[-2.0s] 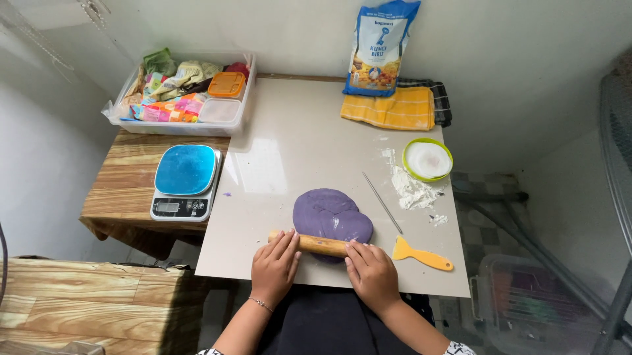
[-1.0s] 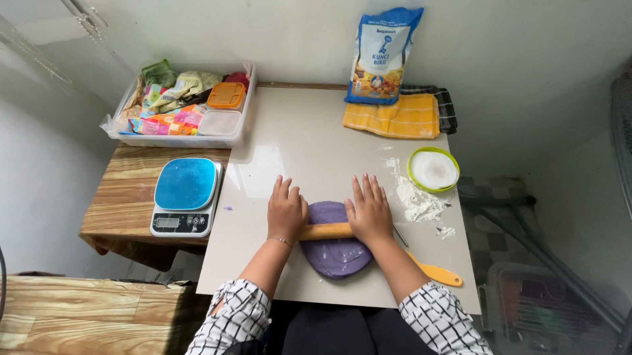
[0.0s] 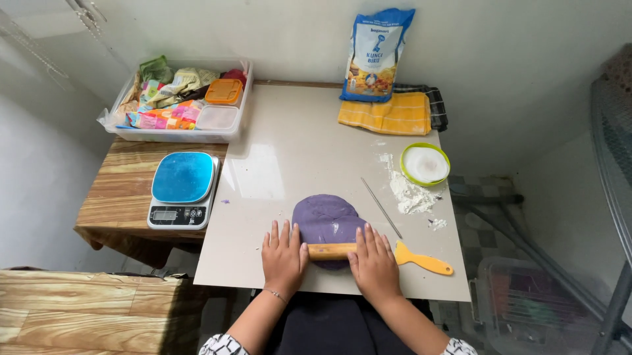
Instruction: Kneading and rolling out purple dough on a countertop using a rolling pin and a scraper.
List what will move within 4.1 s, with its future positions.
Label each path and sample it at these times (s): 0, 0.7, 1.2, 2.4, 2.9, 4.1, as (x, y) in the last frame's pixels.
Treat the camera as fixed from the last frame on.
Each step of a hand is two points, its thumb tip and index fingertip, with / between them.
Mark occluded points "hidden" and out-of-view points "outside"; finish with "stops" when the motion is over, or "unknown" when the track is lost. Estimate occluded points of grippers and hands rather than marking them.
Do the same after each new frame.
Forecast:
wooden rolling pin: (329, 251) (328, 234) (327, 221) (325, 262) (332, 233) (327, 259)
left hand: (305, 245)/(296, 226) (306, 216)/(302, 201) (305, 191)/(300, 183) (307, 269)/(297, 243) (315, 210)/(308, 195) (305, 260)/(306, 239)
right hand: (350, 253)/(359, 230) (347, 208)/(354, 188) (350, 190)/(356, 173) (341, 274)/(353, 243) (351, 209)/(363, 186) (348, 268)/(353, 245)

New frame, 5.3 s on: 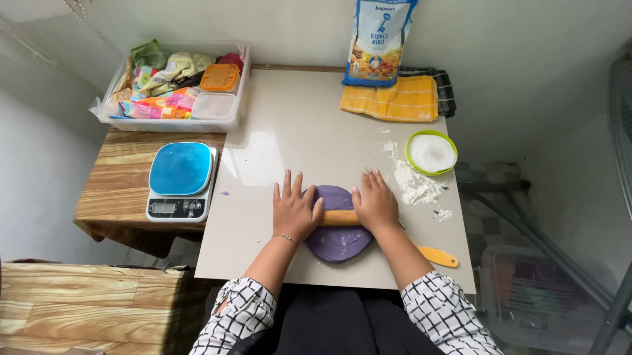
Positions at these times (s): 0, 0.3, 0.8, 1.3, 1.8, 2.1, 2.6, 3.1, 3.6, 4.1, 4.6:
wooden rolling pin: (338, 218) (338, 237) (356, 249) (355, 222) (351, 212) (354, 227) (350, 225) (350, 198) (353, 219) (350, 215) (344, 190)
left hand: (323, 200)/(314, 188) (327, 239)/(319, 217) (322, 244)/(336, 237) (329, 201)/(320, 185) (330, 189)/(322, 179) (332, 217)/(327, 202) (332, 220)/(325, 199) (334, 173)/(323, 162) (335, 217)/(326, 197) (333, 207)/(322, 187) (329, 157)/(319, 150)
right hand: (355, 190)/(364, 175) (352, 230)/(364, 207) (379, 258)/(383, 245) (380, 201)/(387, 180) (369, 188)/(376, 167) (376, 219)/(381, 196) (373, 211)/(381, 192) (374, 161)/(383, 145) (369, 209)/(378, 186) (368, 200)/(377, 180) (365, 157)/(376, 135)

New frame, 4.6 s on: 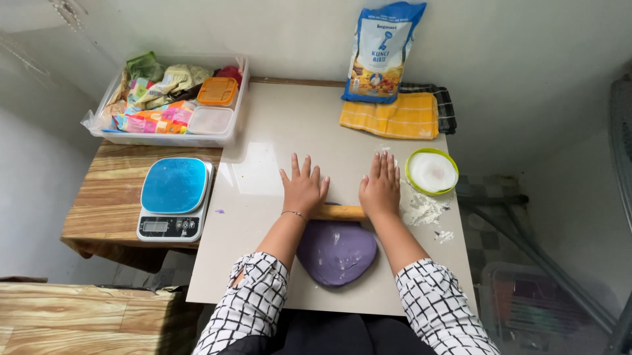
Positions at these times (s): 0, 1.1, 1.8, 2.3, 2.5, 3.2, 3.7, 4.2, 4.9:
wooden rolling pin: (344, 212) (342, 244) (336, 252) (328, 210) (326, 203) (328, 221) (338, 262) (339, 260) (377, 226)
left hand: (329, 178)/(318, 169) (327, 224)/(318, 204) (317, 261)/(300, 241) (295, 193)/(281, 181) (293, 175)/(278, 165) (304, 205)/(294, 188) (314, 274)/(306, 247) (321, 275)/(311, 245) (358, 266)/(358, 238)
right hand: (366, 178)/(377, 156) (356, 228)/(364, 211) (342, 241)/(339, 219) (322, 183)/(322, 160) (318, 166)/(317, 145) (323, 200)/(330, 172) (349, 258)/(344, 241) (365, 265)/(370, 250) (384, 246)/(399, 242)

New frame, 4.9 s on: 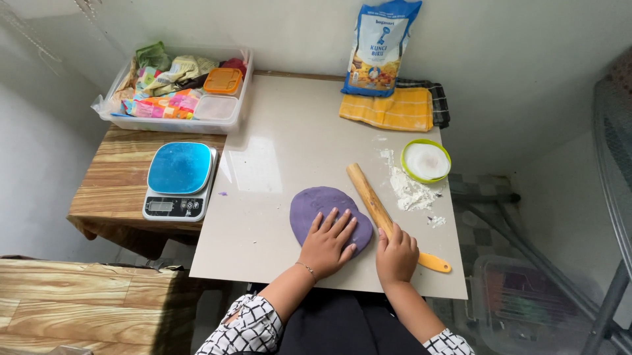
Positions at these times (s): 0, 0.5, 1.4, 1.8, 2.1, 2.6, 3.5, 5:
purple dough: (328, 222) (327, 225) (323, 221) (323, 216) (325, 211) (324, 203) (312, 230) (326, 227)
left hand: (354, 247)/(356, 220) (309, 229)/(308, 207) (325, 269)/(322, 226) (315, 238)/(320, 231) (315, 228)/(316, 222) (311, 218)/(305, 204) (328, 235)/(317, 209) (316, 220)/(310, 197)
right hand: (380, 230)/(394, 226) (328, 269)/(338, 227) (332, 251)/(328, 242) (335, 266)/(329, 230) (342, 241)/(334, 221) (332, 198)/(336, 186) (328, 219)/(336, 200) (387, 194)/(390, 172)

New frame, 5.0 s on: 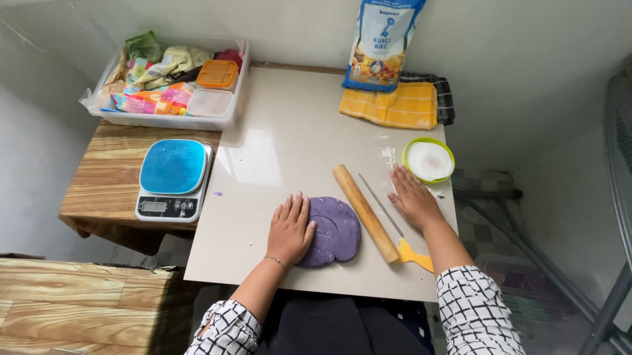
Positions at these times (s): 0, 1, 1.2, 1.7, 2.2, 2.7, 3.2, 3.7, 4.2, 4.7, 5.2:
purple dough: (324, 231) (320, 232) (313, 233) (311, 232) (314, 231) stops
left hand: (314, 223)/(308, 199) (288, 216)/(294, 201) (267, 215)/(279, 203) (258, 214)/(272, 200) (243, 225)/(252, 207) (262, 234)/(269, 220) (280, 233)/(284, 220) (338, 250)/(338, 222) (361, 251)/(356, 222) (326, 225)/(318, 201) (317, 243)/(316, 218)
right hand: (388, 196)/(391, 173) (386, 190)/(356, 181) (305, 245)/(301, 220) (308, 249)/(312, 218) (280, 263)/(274, 234) (271, 231)/(279, 202) (314, 237)/(317, 208) (345, 244)/(349, 217) (358, 259)/(361, 225) (361, 246)/(364, 218) (392, 207)/(398, 186)

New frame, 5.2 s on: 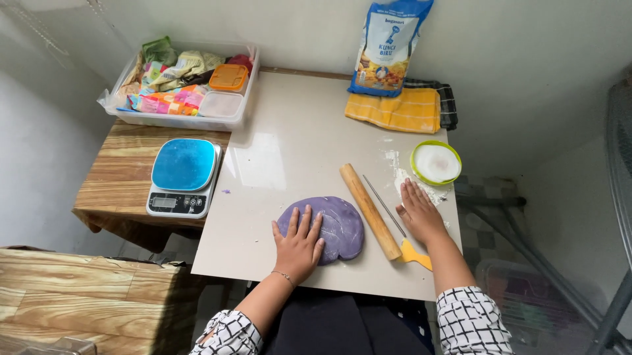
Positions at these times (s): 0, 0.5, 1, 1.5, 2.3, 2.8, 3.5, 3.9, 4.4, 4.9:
left hand: (322, 240)/(321, 216) (322, 241)/(320, 216) (319, 239)/(320, 216) (308, 238)/(291, 215) (324, 268)/(308, 225) (322, 268)/(311, 205) (319, 250)/(312, 208) (324, 265)/(316, 201) (318, 250)/(313, 207) (326, 231)/(311, 209)
right hand: (395, 206)/(401, 186) (320, 227)/(328, 199) (323, 237)/(329, 212) (332, 258)/(339, 228) (324, 259)/(326, 228) (327, 272)/(330, 205) (329, 261)/(340, 201) (324, 266)/(321, 199) (326, 251)/(323, 206) (323, 233)/(331, 205)

